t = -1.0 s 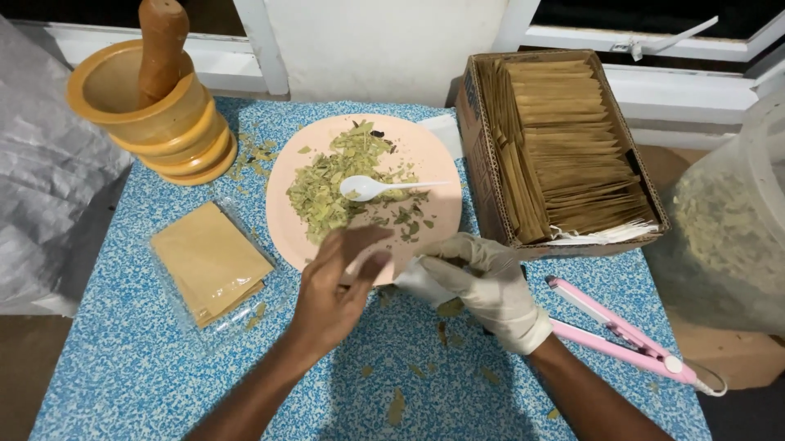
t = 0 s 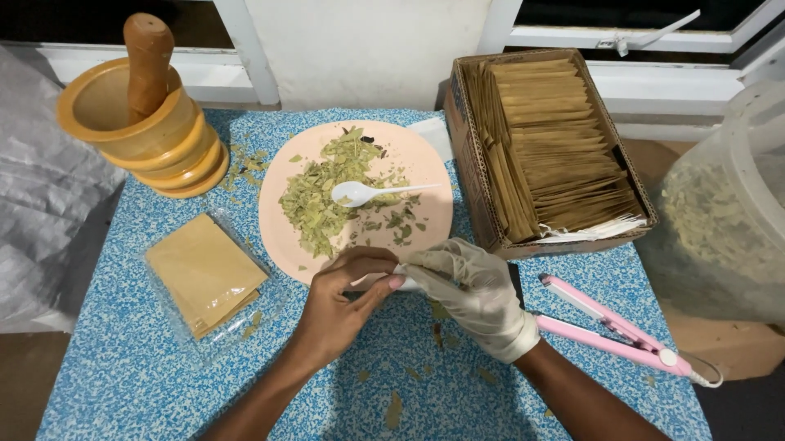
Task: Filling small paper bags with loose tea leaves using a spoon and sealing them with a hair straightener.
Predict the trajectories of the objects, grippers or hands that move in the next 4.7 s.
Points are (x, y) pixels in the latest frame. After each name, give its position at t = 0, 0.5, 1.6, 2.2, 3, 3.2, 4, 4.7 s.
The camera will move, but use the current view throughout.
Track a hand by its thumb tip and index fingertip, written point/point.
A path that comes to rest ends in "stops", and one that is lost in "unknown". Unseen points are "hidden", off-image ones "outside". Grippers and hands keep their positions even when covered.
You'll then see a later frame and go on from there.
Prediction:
small white paper tea bag: (407, 278) (409, 287) (407, 270) (407, 273) (401, 266) (400, 262) (401, 261) (392, 245)
pink hair straightener: (612, 330) (612, 330) (612, 330) (612, 330) (612, 330) (605, 331) (552, 316) (459, 241)
left hand: (396, 275)/(399, 266) (395, 282)/(393, 274) (383, 269)/(384, 264) (387, 270)/(385, 265) (376, 268)/(379, 253) (375, 266)/(378, 252) (376, 265)/(379, 256) (372, 261)/(373, 252)
right hand: (407, 280)/(403, 260) (406, 277)/(410, 252) (397, 275)/(401, 252) (415, 266)/(418, 250) (557, 344)/(573, 277) (566, 354)/(586, 284) (529, 331)/(539, 268) (421, 259)/(428, 224)

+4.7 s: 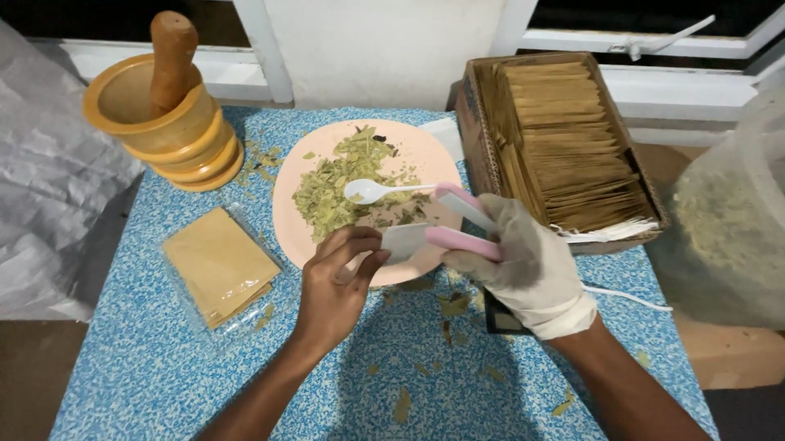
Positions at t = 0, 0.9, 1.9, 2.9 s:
small white paper tea bag: (405, 241) (417, 266) (415, 282) (417, 280)
pink hair straightener: (481, 232) (454, 266) (455, 268) (461, 267)
left hand: (385, 256)/(385, 248) (401, 281)/(403, 268) (402, 276)/(407, 274) (409, 284)/(408, 273)
right hand: (435, 255)/(441, 221) (472, 245)/(422, 248) (479, 251)/(437, 255) (484, 253)/(443, 255)

